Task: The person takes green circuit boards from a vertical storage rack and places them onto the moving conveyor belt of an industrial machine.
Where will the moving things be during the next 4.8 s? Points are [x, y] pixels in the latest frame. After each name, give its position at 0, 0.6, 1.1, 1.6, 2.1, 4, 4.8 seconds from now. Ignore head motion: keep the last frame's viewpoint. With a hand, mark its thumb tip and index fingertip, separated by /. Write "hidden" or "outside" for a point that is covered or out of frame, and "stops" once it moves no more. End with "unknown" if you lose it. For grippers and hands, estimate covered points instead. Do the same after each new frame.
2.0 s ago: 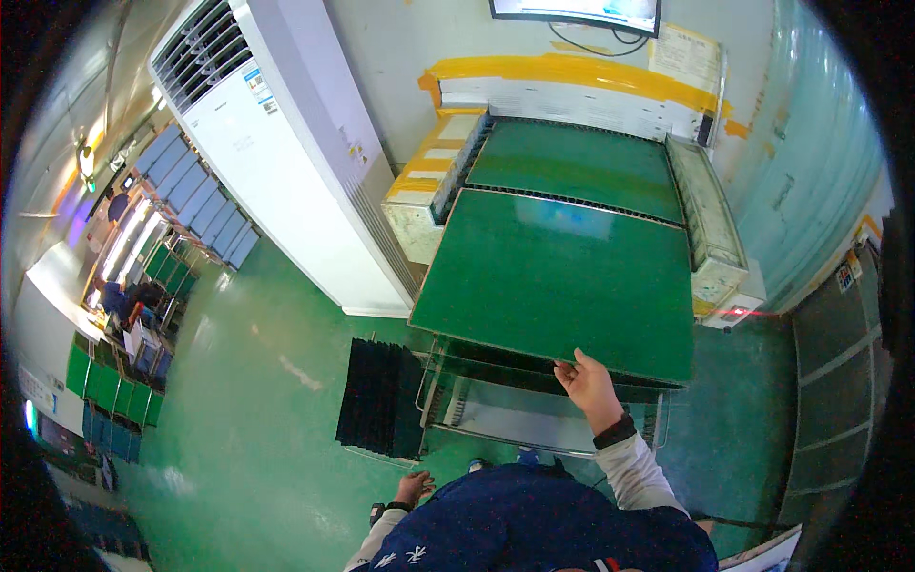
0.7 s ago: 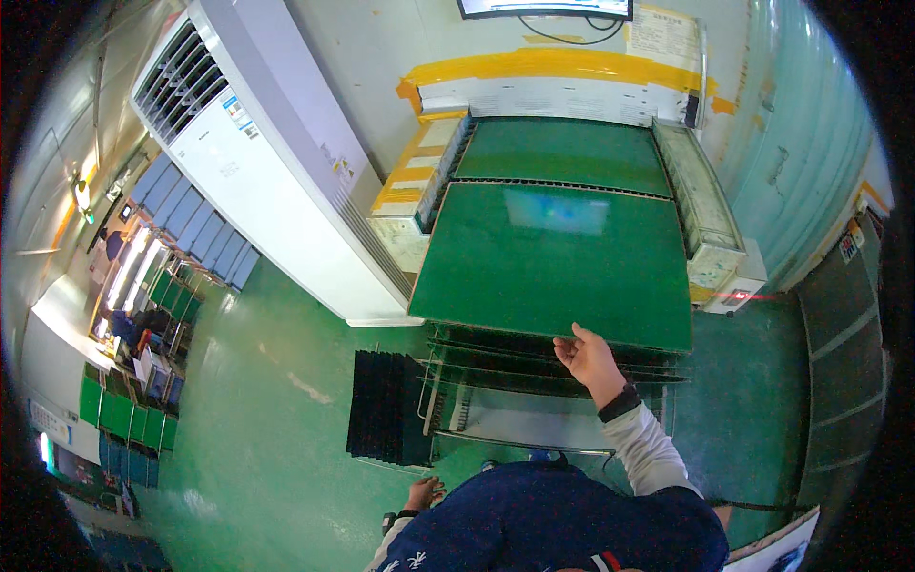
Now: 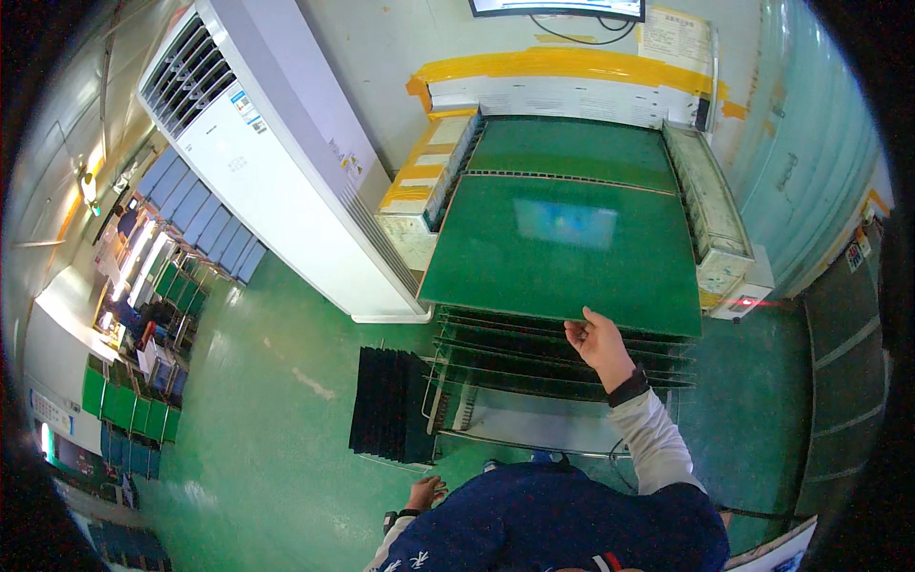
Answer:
large green circuit board: [563, 243] [567, 233] [570, 229] [569, 224] [565, 220] [396, 264] [396, 264]
large green circuit board: [550, 383] [550, 383] [550, 383] [550, 383] [550, 383] [523, 387] [521, 387]
right hand: [588, 309]/[585, 315] [587, 297]/[584, 303] [588, 292]/[586, 298] [589, 285]/[585, 293] [589, 278]/[586, 286] [556, 399]/[564, 390] [558, 402]/[566, 393]

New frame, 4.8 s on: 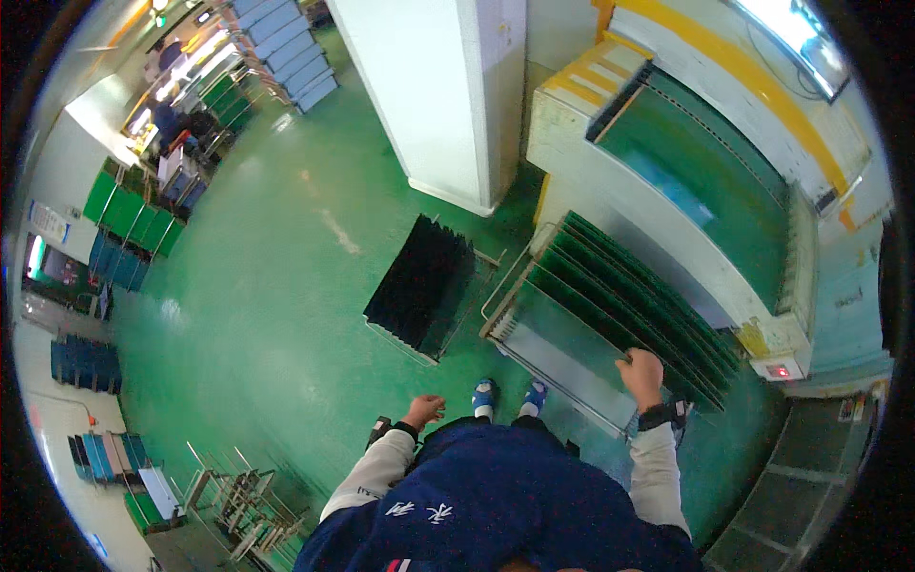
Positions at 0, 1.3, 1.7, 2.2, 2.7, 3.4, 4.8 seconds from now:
large green circuit board: [590, 332] [597, 334] [596, 335] [597, 333] [597, 339] [616, 348] [687, 251]
left hand: [442, 398]/[443, 399] [445, 396]/[444, 397] [445, 396]/[445, 396] [447, 396]/[446, 396] [447, 395]/[447, 396] [447, 394]/[448, 395] [454, 383]/[455, 383]
right hand: [621, 365]/[630, 359] [617, 367]/[627, 363] [617, 366]/[626, 364] [619, 364]/[628, 361] [619, 363]/[627, 360] [643, 368]/[652, 364] [686, 322]/[680, 324]

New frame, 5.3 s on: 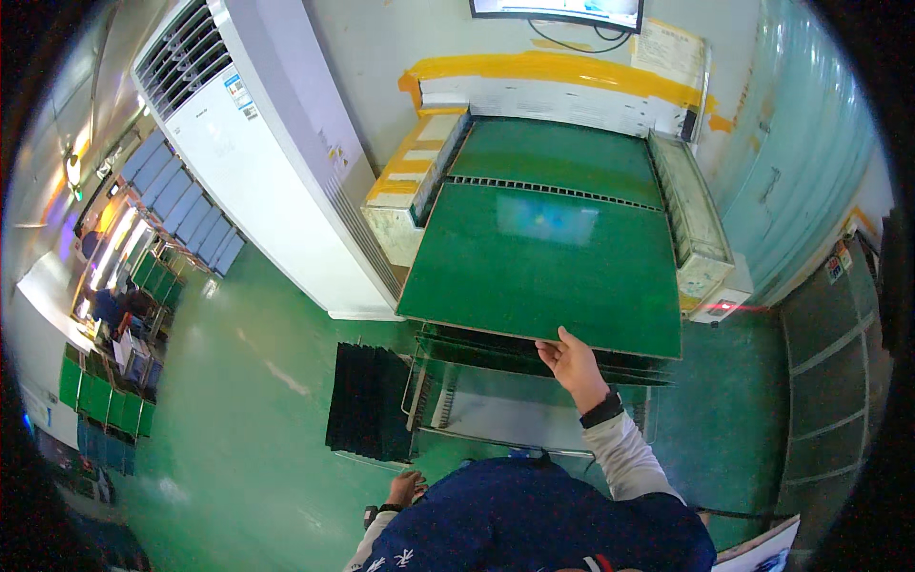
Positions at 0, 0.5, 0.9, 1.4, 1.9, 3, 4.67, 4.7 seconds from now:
large green circuit board: [543, 263] [547, 257] [547, 251] [548, 245] [548, 241] [545, 229] [566, 201] [566, 201]
left hand: [417, 472]/[420, 472] [419, 474]/[422, 474] [420, 474]/[423, 474] [422, 477]/[423, 474] [420, 476]/[423, 476] [420, 478]/[421, 478] [423, 464]/[430, 455] [422, 464]/[429, 455]
right hand: [564, 329]/[553, 332] [565, 320]/[557, 324] [564, 313]/[555, 317] [565, 304]/[557, 309] [565, 296]/[560, 303] [565, 280]/[558, 283] [534, 403]/[541, 378] [533, 407]/[540, 380]

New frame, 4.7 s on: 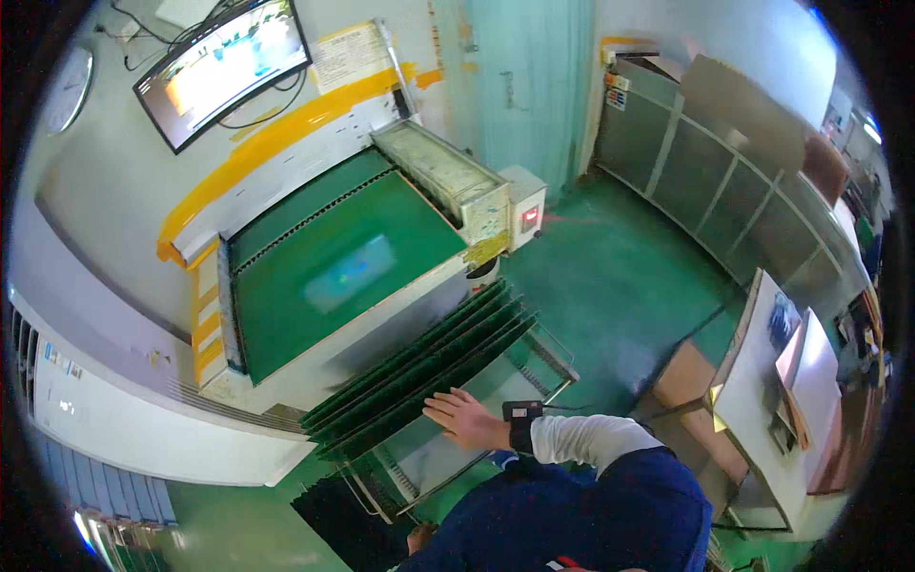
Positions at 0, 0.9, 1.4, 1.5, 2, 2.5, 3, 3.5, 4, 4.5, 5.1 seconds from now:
large green circuit board: [430, 393] [430, 393] [430, 393] [430, 393] [430, 393] [437, 381] [448, 384] [449, 377] [310, 231] [370, 320] [385, 336]
left hand: [436, 532]/[433, 522] [440, 508]/[436, 502] [455, 476]/[448, 468] [457, 468]/[449, 459] [438, 435]/[423, 429] [398, 445]/[383, 436] [416, 433]/[410, 421] [394, 417]/[388, 407] [454, 448]/[457, 430] [414, 444]/[409, 424] [388, 423]/[401, 412]
right hand: [445, 432]/[428, 410] [445, 428]/[437, 417] [442, 431]/[429, 414] [443, 429]/[429, 410] [489, 388]/[476, 370] [473, 384]/[473, 376] [477, 387]/[477, 379] [429, 394]/[430, 388] [437, 262]/[435, 261] [407, 369]/[400, 362] [434, 391]/[427, 392]

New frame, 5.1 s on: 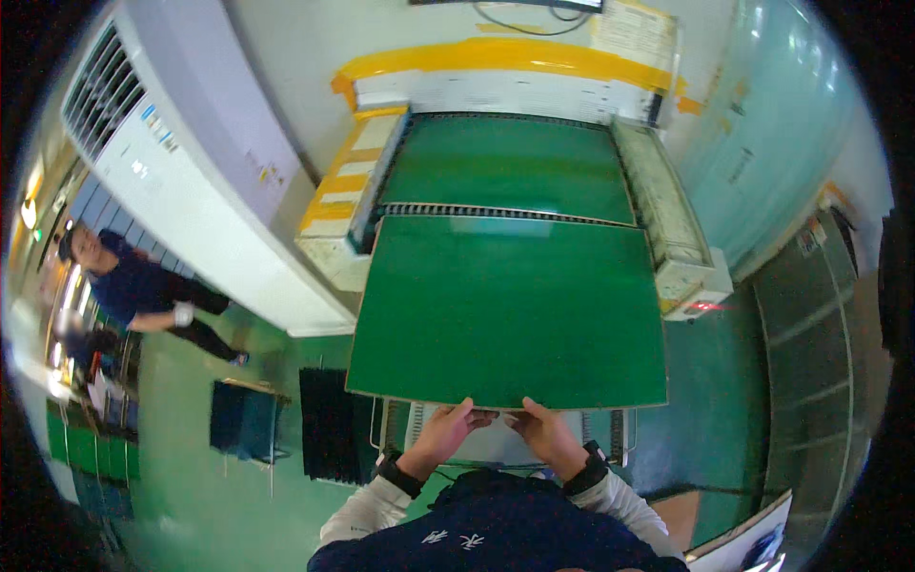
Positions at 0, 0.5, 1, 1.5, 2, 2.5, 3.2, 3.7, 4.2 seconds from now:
large green circuit board: [508, 307] [501, 303] [498, 290] [493, 282] [495, 271] [500, 260] [502, 250] [503, 246] [503, 241]
left hand: [466, 401]/[484, 398] [465, 394]/[480, 389] [462, 373]/[480, 373] [462, 358]/[478, 359] [461, 347]/[477, 349] [462, 334]/[476, 334] [462, 323]/[476, 321] [463, 317]/[475, 317] [461, 311]/[471, 311]
right hand: [527, 403]/[520, 398] [527, 394]/[517, 396] [533, 407]/[531, 400] [542, 405]/[544, 389] stops

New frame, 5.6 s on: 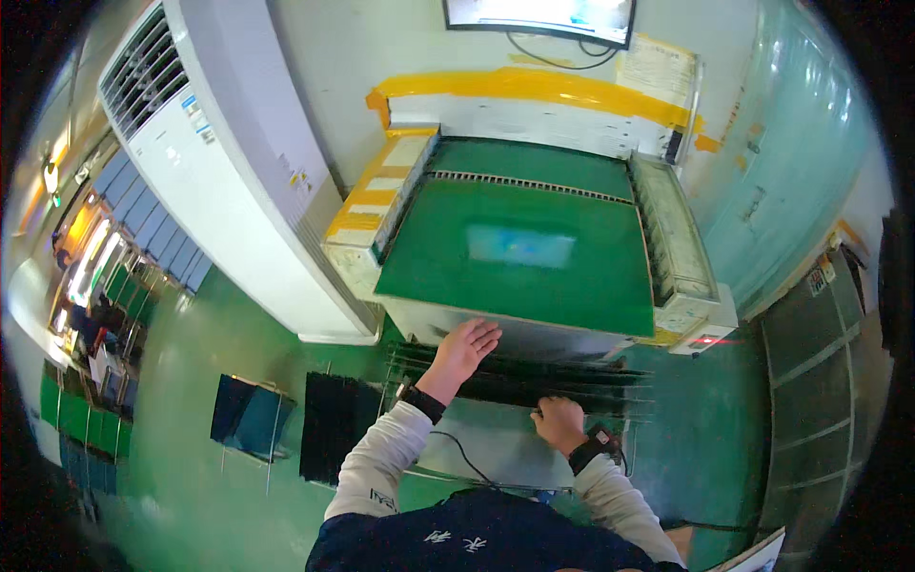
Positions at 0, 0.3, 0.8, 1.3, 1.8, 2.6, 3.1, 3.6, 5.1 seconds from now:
left hand: [468, 322]/[481, 320] [472, 374]/[488, 374] [420, 498]/[423, 499] [422, 523]/[426, 524] [380, 513]/[386, 514] [380, 518]/[386, 520] [408, 516]/[410, 514] [410, 526]/[409, 525] [415, 531]/[414, 531]
right hand: [535, 416]/[545, 411] [538, 412]/[547, 403] [527, 428]/[521, 395] [526, 440]/[516, 412] [523, 409]/[529, 397] [532, 391]/[538, 378] [527, 398]/[533, 383] [521, 400]/[527, 386] [502, 410]/[518, 395]

